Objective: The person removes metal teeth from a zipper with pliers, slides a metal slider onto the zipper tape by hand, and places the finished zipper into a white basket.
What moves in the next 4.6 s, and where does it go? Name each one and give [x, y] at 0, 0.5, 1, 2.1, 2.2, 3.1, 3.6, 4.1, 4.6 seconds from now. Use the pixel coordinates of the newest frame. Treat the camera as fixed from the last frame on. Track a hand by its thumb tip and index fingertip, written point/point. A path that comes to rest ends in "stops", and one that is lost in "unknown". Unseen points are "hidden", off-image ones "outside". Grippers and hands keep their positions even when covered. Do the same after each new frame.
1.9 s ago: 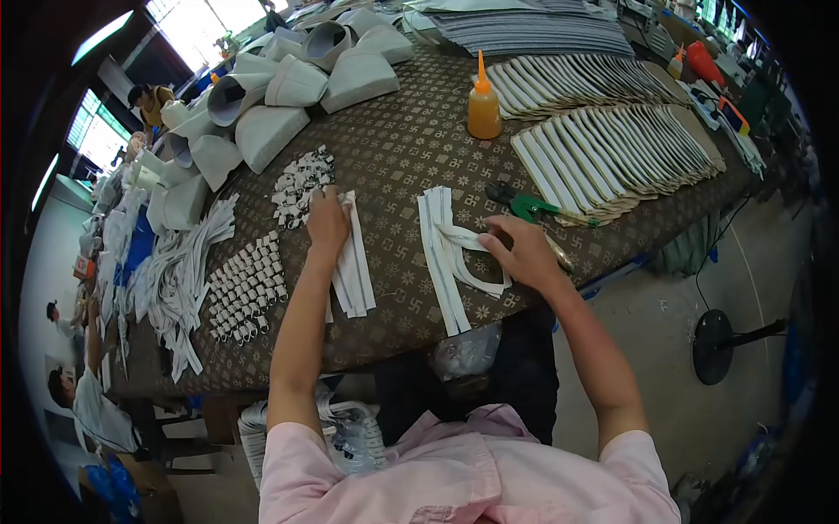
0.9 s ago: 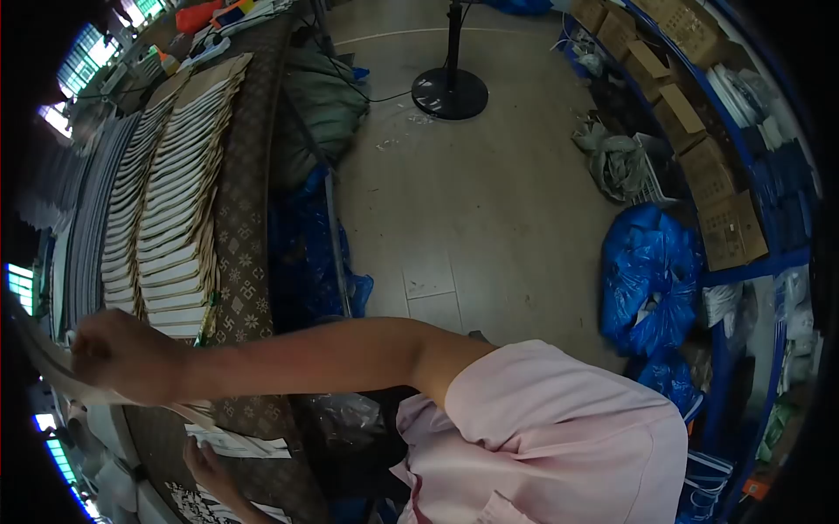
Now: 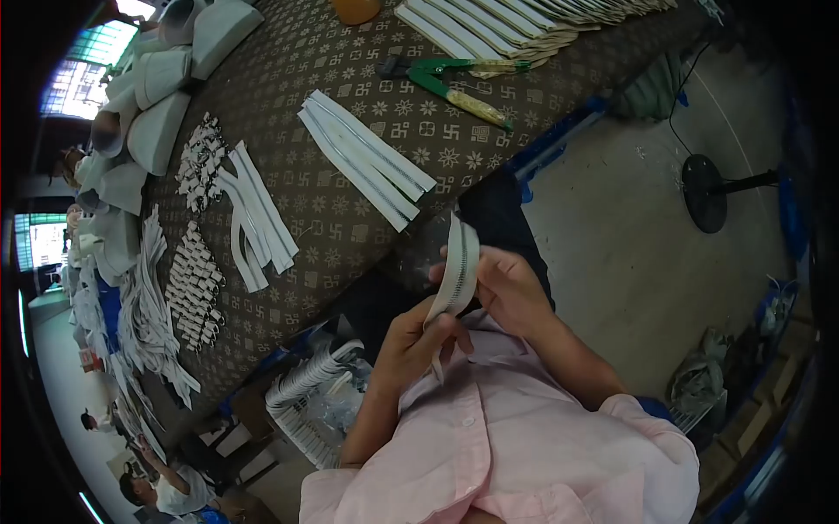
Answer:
white zipper with metal teeth: [456, 279] [410, 290] [399, 285] [393, 306] [395, 301] [408, 309] [402, 314] [401, 332] [390, 297]
left hand: [449, 313]/[465, 300] [390, 294]/[391, 269] [386, 288]/[386, 277] [386, 306]/[381, 296] [387, 308]/[382, 299] [402, 307]/[398, 304] [394, 309]/[394, 309] [399, 332]/[394, 328] [389, 301]/[394, 295]
right hand: [475, 260]/[443, 258] [415, 300]/[411, 294] [397, 296]/[397, 285] [399, 309]/[393, 295] [405, 307]/[399, 291] [414, 301]/[412, 290] [405, 305]/[405, 304] [408, 333]/[412, 330] [408, 296]/[409, 291]

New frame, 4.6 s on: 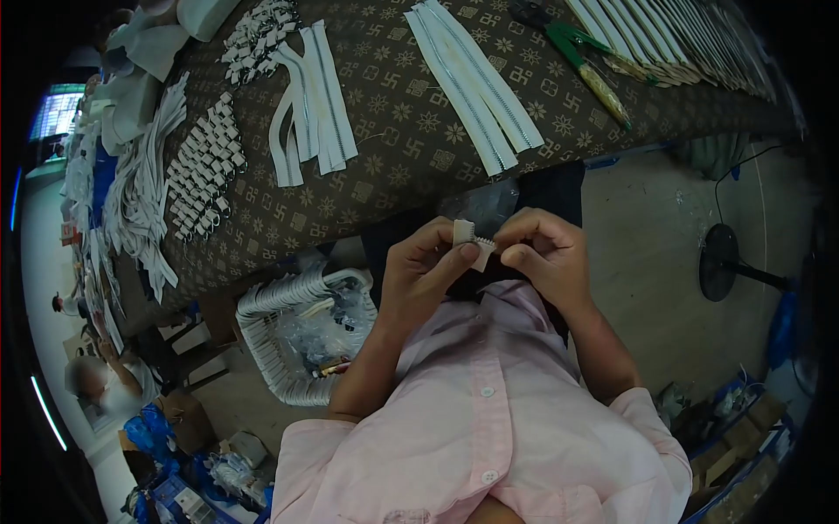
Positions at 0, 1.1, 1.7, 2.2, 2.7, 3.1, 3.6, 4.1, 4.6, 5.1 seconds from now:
white zipper with metal teeth: [473, 245] [488, 268] [490, 264] [507, 271] [509, 261] [494, 244] [467, 240] [445, 245] [442, 248] [443, 235]
green-handled pliers: [568, 39] [568, 39] [568, 39] [568, 39] [568, 39] [568, 39] [568, 39] [580, 47] [589, 54] [718, 42]
left hand: [473, 249]/[479, 244] [479, 278]/[479, 263] [485, 270]/[489, 255] [499, 266]/[499, 255] [498, 246]/[499, 242] [491, 245]/[495, 241] [476, 235]/[488, 228] [424, 221]/[458, 221] [417, 222]/[456, 224] [431, 212]/[458, 214]
right hand: [495, 251]/[494, 245] [504, 269]/[503, 262] [500, 274]/[503, 261] [511, 262]/[522, 259] [515, 246]/[522, 240] [503, 234]/[514, 230] [587, 90]/[628, 43] [614, 79]/[607, 34] [627, 93]/[625, 57] [699, 111]/[711, 64]

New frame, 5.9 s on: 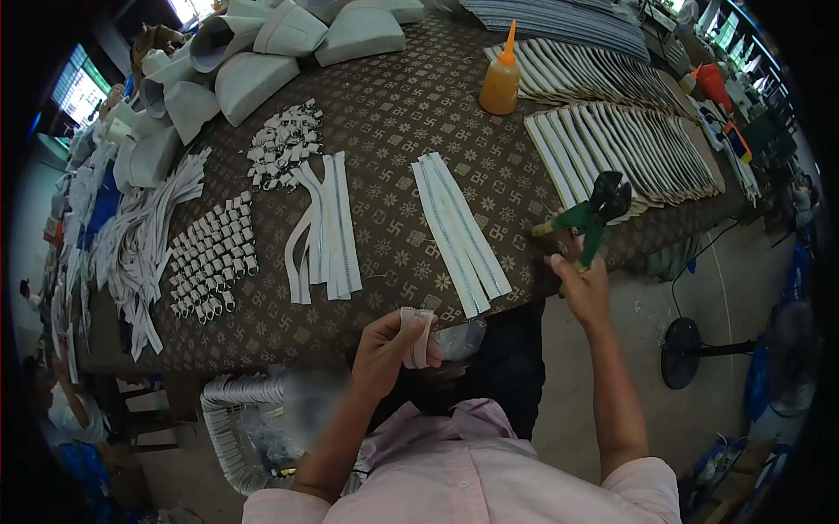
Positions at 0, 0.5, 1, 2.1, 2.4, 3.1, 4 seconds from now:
white zipper with metal teeth: [417, 337] [411, 334] [409, 332] [419, 339] [420, 343] [424, 349] [438, 354]
green-handled pliers: [590, 216] [517, 228] [499, 357] [482, 368] [483, 371] [483, 375] [497, 380]
left hand: [415, 320]/[432, 324] [410, 314]/[429, 313] [421, 334]/[429, 338] [428, 345]/[431, 347] [427, 346]/[433, 349] [433, 352]/[438, 356] [445, 357]/[451, 362]
right hand: [558, 263]/[564, 214] [500, 248]/[503, 207] [502, 373]/[509, 344] [488, 394]/[494, 363] [490, 393]/[494, 365] [496, 396]/[499, 372] [505, 408]/[508, 382]

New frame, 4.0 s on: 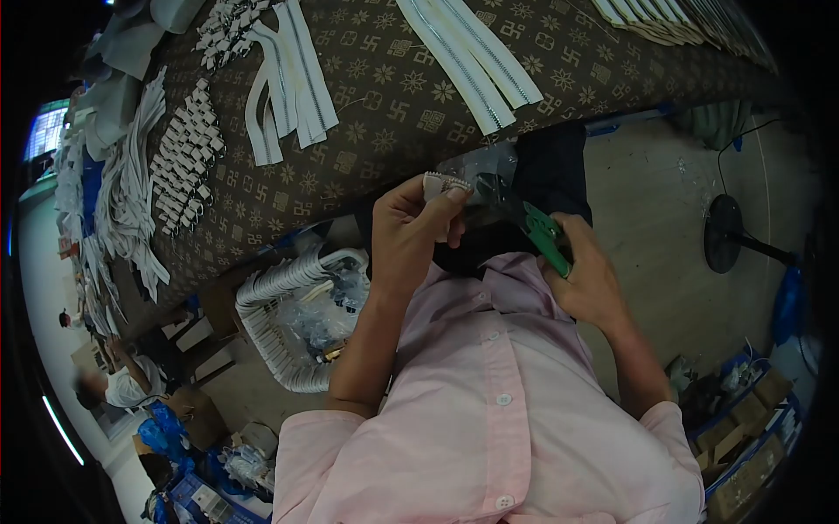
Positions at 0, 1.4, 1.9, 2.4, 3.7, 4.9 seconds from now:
white zipper with metal teeth: [444, 189] [441, 207] [442, 208] hidden [430, 204] [417, 219]
green-handled pliers: [535, 225] [531, 238] [531, 240] [531, 237] [497, 181] [530, 221]
left hand: [455, 191]/[465, 199] [453, 208]/[461, 214] [457, 210]/[462, 217] unknown
right hand: [547, 266]/[550, 228] [559, 275]/[555, 238] [559, 276]/[556, 240] [563, 268]/[557, 235] [457, 236]/[458, 219] [545, 258]/[533, 211]

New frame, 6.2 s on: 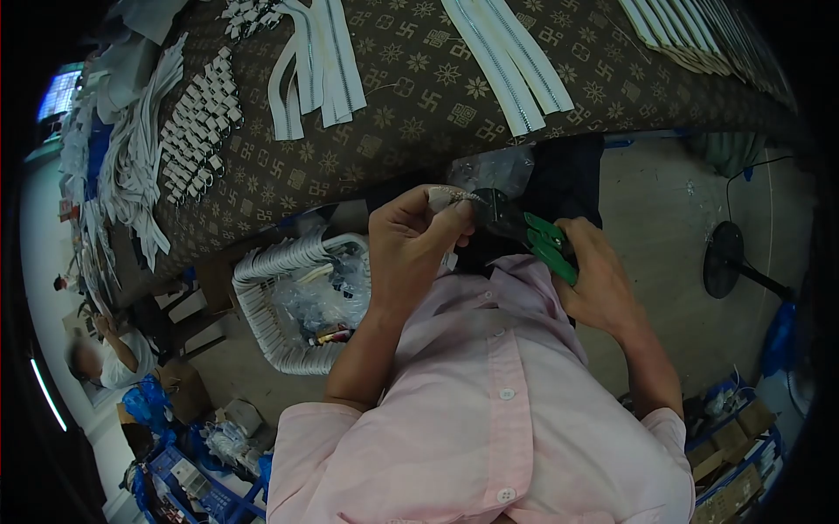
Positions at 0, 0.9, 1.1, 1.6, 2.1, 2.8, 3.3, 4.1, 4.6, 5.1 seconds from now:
white zipper with metal teeth: [447, 203] [455, 201] [448, 199] [451, 206] [338, 179] [337, 41] stops
green-handled pliers: [537, 234] [542, 230] [549, 242] [551, 223] [641, 124] [598, 17] stops
white zipper with metal teeth: [528, 50] [528, 50] [528, 50] [528, 50] [528, 50] [528, 50] [517, 44] [505, 8] [175, 183] [470, 131]
white zipper with metal teeth: [498, 67] [498, 67] [498, 67] [498, 67] [498, 67] [498, 67] [490, 58] [483, 40] outside outside
left hand: [462, 202]/[469, 200] [469, 200]/[477, 203] [460, 200]/[467, 195] [468, 204]/[476, 204] [302, 134]/[311, 96] outside outside outside [80, 70]/[125, 21] [484, 215]/[486, 167]
right hand: [566, 262]/[559, 227] [549, 274]/[542, 246] [558, 270]/[559, 231] [569, 253]/[578, 212] [622, 159]/[649, 118] [600, 62]/[615, 36] outside outside outside [556, 130]/[481, 185]

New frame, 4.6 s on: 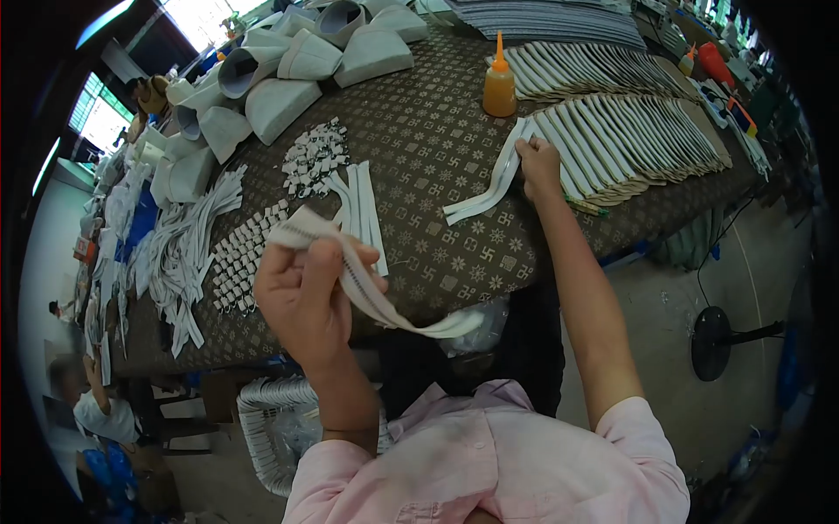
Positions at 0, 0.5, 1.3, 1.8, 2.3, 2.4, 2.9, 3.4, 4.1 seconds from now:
white zipper with metal teeth: [364, 291] [448, 291] [465, 320] [455, 314] [451, 318] [450, 320] [449, 334] [451, 330] [455, 339]
left hand: [330, 236]/[340, 225] [449, 321]/[448, 303] [446, 311]/[449, 302] [443, 310]/[444, 299] [441, 320]/[444, 308] [441, 323]/[443, 310] [437, 339]/[438, 328] [445, 335]/[445, 328] [448, 337]/[445, 331]
right hand: [520, 138]/[518, 147] [492, 286]/[456, 321] [468, 325]/[461, 327] [462, 320]/[459, 309] [459, 327]/[454, 315] [459, 328]/[453, 317] [460, 332]/[457, 317] [461, 332]/[458, 320] [463, 335]/[462, 331]

